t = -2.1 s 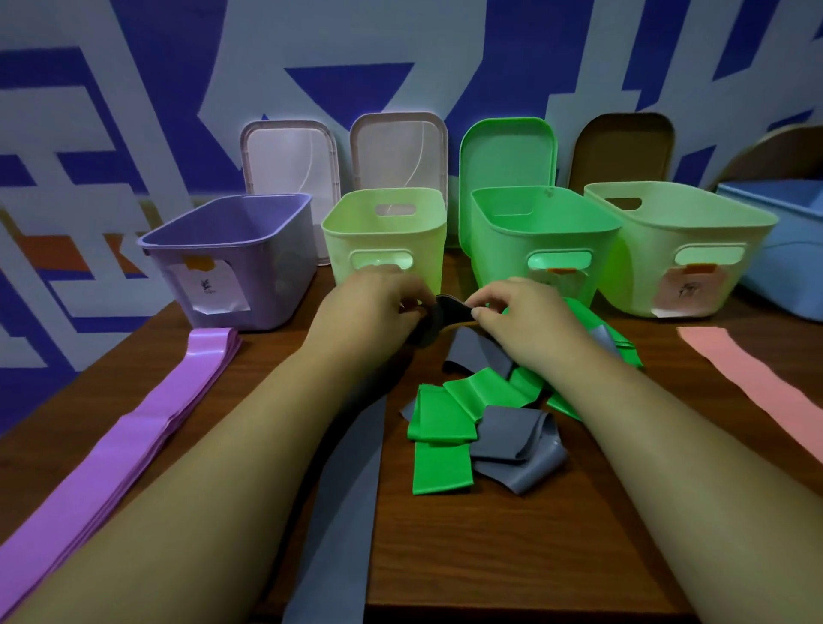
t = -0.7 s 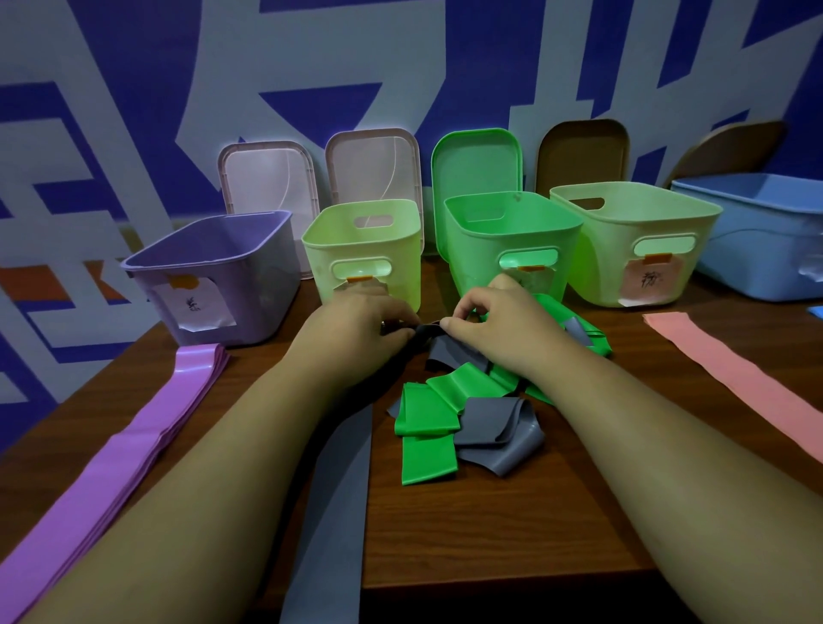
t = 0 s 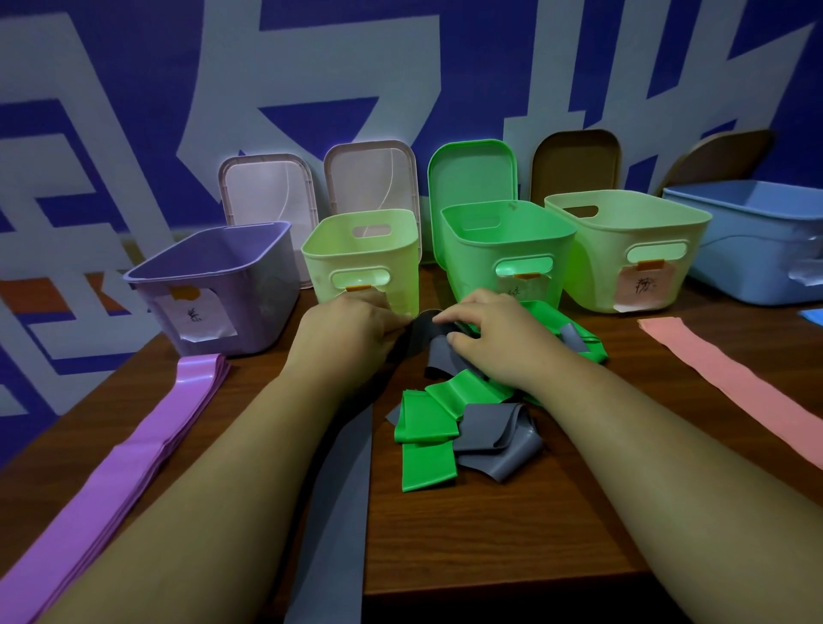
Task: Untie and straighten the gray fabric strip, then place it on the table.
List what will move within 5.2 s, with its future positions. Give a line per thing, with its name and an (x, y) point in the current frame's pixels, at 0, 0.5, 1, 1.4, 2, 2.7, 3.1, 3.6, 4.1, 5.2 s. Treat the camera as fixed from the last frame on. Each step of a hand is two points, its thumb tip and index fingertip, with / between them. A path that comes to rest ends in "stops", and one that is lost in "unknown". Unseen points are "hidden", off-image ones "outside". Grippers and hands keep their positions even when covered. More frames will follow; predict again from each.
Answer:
gray fabric strip: (418, 331) (421, 325) (427, 333) (423, 323) (423, 259) (427, 140) (435, 154) (351, 131) (353, 157) (331, 475)
left hand: (407, 319)/(417, 314) (405, 334)/(415, 326) (419, 345)/(422, 338) (410, 315)/(385, 319) (392, 240)/(392, 214) (374, 20)/outside (383, 28)/(387, 4) outside (342, 106)/(326, 71) (328, 559)/(309, 510)
right hand: (450, 332)/(431, 315) (449, 330)/(431, 310) (434, 336)/(434, 332) (449, 328)/(456, 329) (439, 307)/(445, 300) (451, 308)/(459, 319) (463, 271)/(459, 290) (435, 21)/(418, 44) outside (355, 328)/(364, 341)

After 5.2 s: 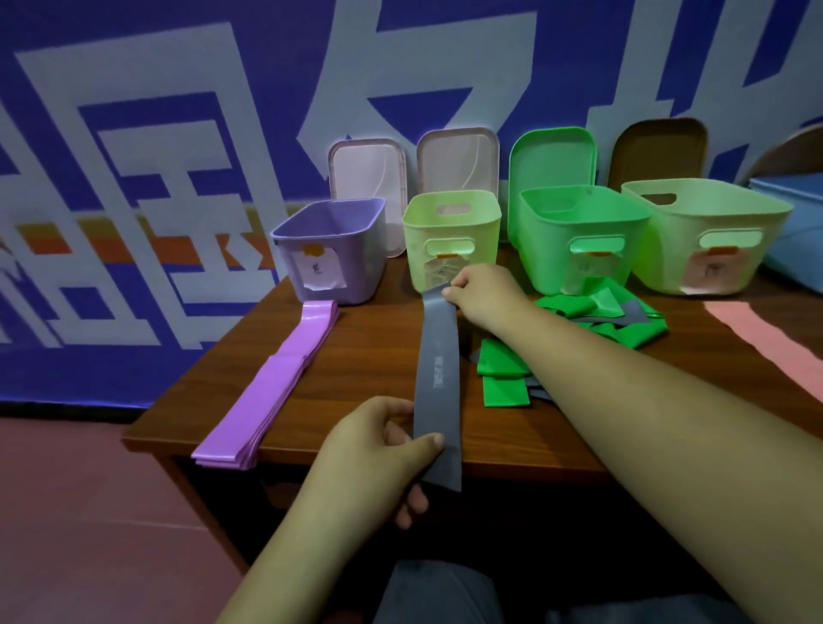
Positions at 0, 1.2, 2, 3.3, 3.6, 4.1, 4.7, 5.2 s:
gray fabric strip: (440, 380) (433, 391) (436, 388) (439, 372) (450, 360) stops
gray fabric strip: (628, 313) (628, 313) (628, 313) (628, 313) (628, 313) (628, 313) (525, 309) (528, 291)
left hand: (436, 434)/(419, 405) (446, 499)/(424, 412) (445, 496)/(437, 431) (438, 464)/(425, 450) (449, 392)/(437, 405) (514, 311)/(504, 286) (513, 303)/(517, 296) (514, 294)/(513, 282)
right hand: (444, 288)/(450, 299) (439, 311)/(443, 310) (452, 300)/(449, 305) (459, 295)/(451, 298) (467, 268)/(459, 275) (554, 280)/(551, 287) (528, 311)/(528, 309) (516, 313)/(517, 304)

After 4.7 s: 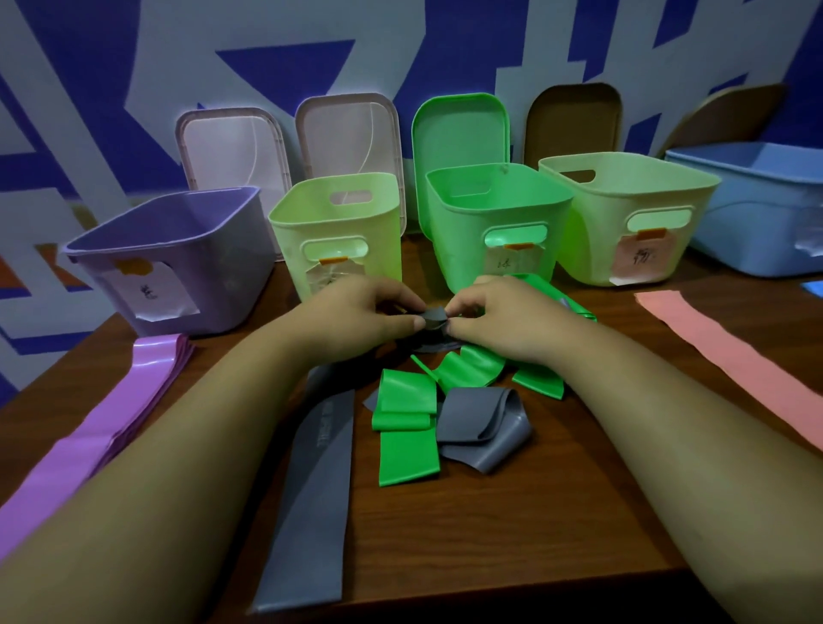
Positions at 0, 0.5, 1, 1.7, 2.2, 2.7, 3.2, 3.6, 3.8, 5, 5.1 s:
gray fabric strip: (435, 327) (431, 309) (410, 266) (432, 131) outside outside outside (387, 8) (359, 8) (256, 367) (267, 404)
left hand: (421, 318)/(426, 307) (420, 308)/(418, 291) (403, 280)/(392, 251) (378, 121)/(378, 60) (429, 20)/outside outside outside outside outside (297, 474)/(278, 422) (302, 502)/(270, 444)
right hand: (442, 325)/(442, 321) (424, 332)/(428, 317) (423, 319)/(431, 289) (448, 316)/(476, 275) (438, 318)/(443, 285) (448, 302)/(480, 296) (452, 269)/(474, 263) outside outside (365, 183)/(355, 199) (360, 229)/(350, 247)

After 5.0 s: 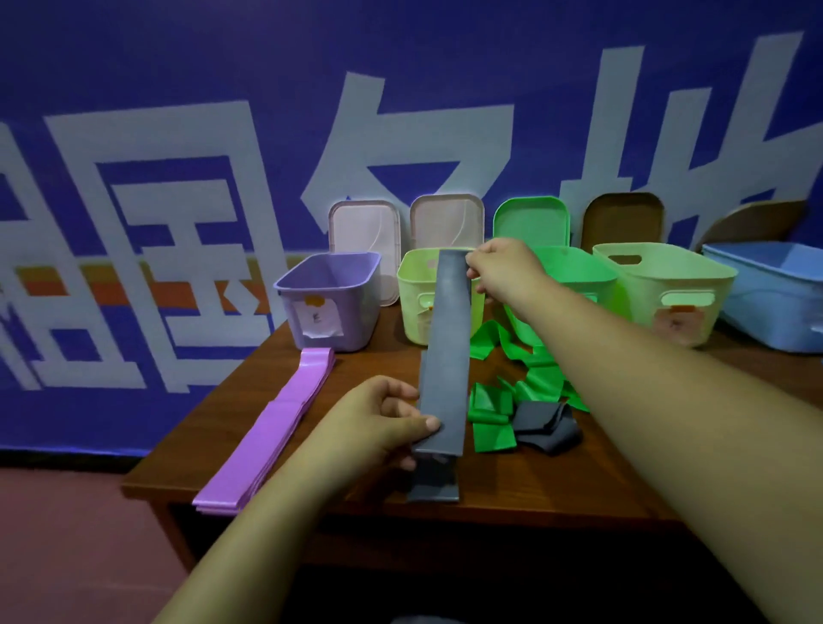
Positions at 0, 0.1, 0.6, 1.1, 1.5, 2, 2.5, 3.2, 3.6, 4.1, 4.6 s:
gray fabric strip: (447, 350) (441, 373) (429, 415) (429, 422) (428, 424) (429, 421) (451, 411) stops
gray fabric strip: (545, 426) (545, 426) (545, 426) (545, 426) (545, 426) (545, 426) (545, 426) (545, 426) (545, 426) (536, 426) (530, 400)
green fabric strip: (491, 417) (491, 417) (491, 417) (491, 417) (491, 417) (491, 417) (491, 417) (507, 345) (525, 396) stops
left hand: (438, 423)/(420, 398) (436, 443)/(412, 412) (430, 467)/(411, 438) (431, 474)/(413, 447) (445, 509)/(421, 437) (439, 511)/(421, 441) (459, 423)/(432, 406) (499, 316)/(497, 309) (514, 360)/(510, 350) (533, 394)/(537, 385) (506, 345)/(510, 345)
right hand: (474, 264)/(468, 273) (465, 291)/(458, 301) (443, 349)/(454, 345) (451, 355)/(449, 358) (448, 362)/(452, 367) (442, 358)/(450, 362) (454, 351)/(460, 360) (538, 345)/(537, 351) (540, 346)/(538, 353) (542, 353)/(543, 363) (542, 353)/(536, 366)

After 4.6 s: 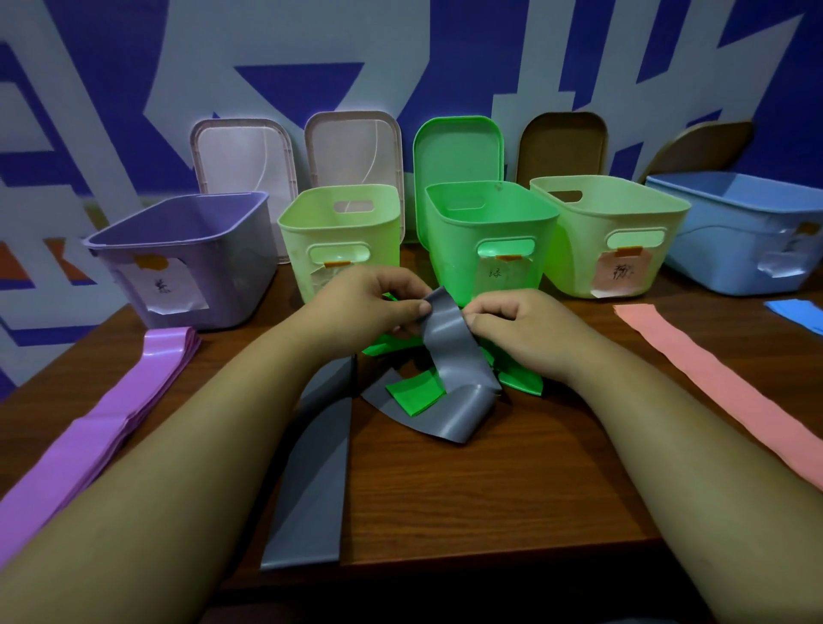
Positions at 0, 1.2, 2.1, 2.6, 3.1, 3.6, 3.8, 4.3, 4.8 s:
gray fabric strip: (458, 373) (448, 351) (461, 345) (475, 329) (445, 236) (485, 155) (473, 148) (363, 200) (336, 191)
left hand: (424, 308)/(429, 307) (425, 284)/(440, 273) (449, 275)/(481, 261) (442, 236)/(454, 233) (449, 70)/(456, 67) outside outside outside (330, 320)/(355, 300)
right hand: (469, 315)/(462, 332) (459, 308)/(471, 331) (479, 283)/(480, 288) (477, 289)/(471, 293) (499, 268)/(476, 290) (495, 271)/(463, 290) (485, 254)/(463, 284) (391, 7)/(378, 27) (367, 17)/(355, 30)

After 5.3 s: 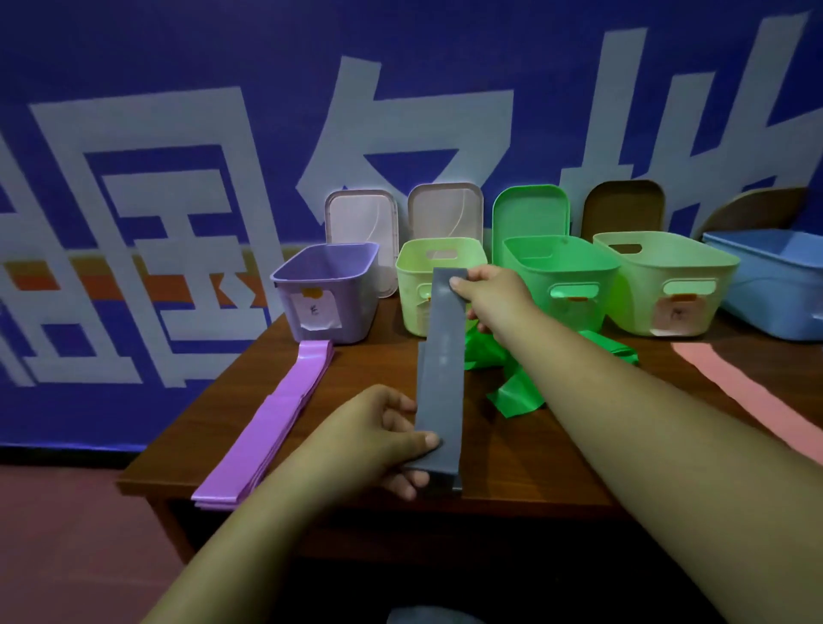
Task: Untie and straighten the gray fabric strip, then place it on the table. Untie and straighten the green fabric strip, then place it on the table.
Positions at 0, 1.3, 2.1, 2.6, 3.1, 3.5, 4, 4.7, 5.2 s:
gray fabric strip: (442, 371) (434, 411) (435, 442) stops
green fabric strip: (517, 392) (517, 392) (517, 392) (505, 371) (500, 326) (532, 352) (524, 354) (500, 364) (500, 364)
green fabric strip: hidden hidden (582, 376) (578, 370) (573, 375) (585, 370) (590, 347) (572, 349) (558, 359)
left hand: (436, 437)/(418, 409) (436, 457)/(416, 430) (539, 384)/(521, 324) (532, 361)/(538, 347) (484, 306)/(482, 294) (507, 370)/(548, 339) (518, 341)/(520, 346) (531, 313)/(533, 311) (529, 304)/(526, 308)
right hand: (454, 281)/(458, 285) (436, 341)/(443, 342) (539, 300)/(538, 314) (585, 337)/(591, 341) (578, 357)/(579, 344) (599, 324)/(587, 320) (607, 299)/(592, 289) (564, 303)/(555, 304) (536, 326)/(538, 320)

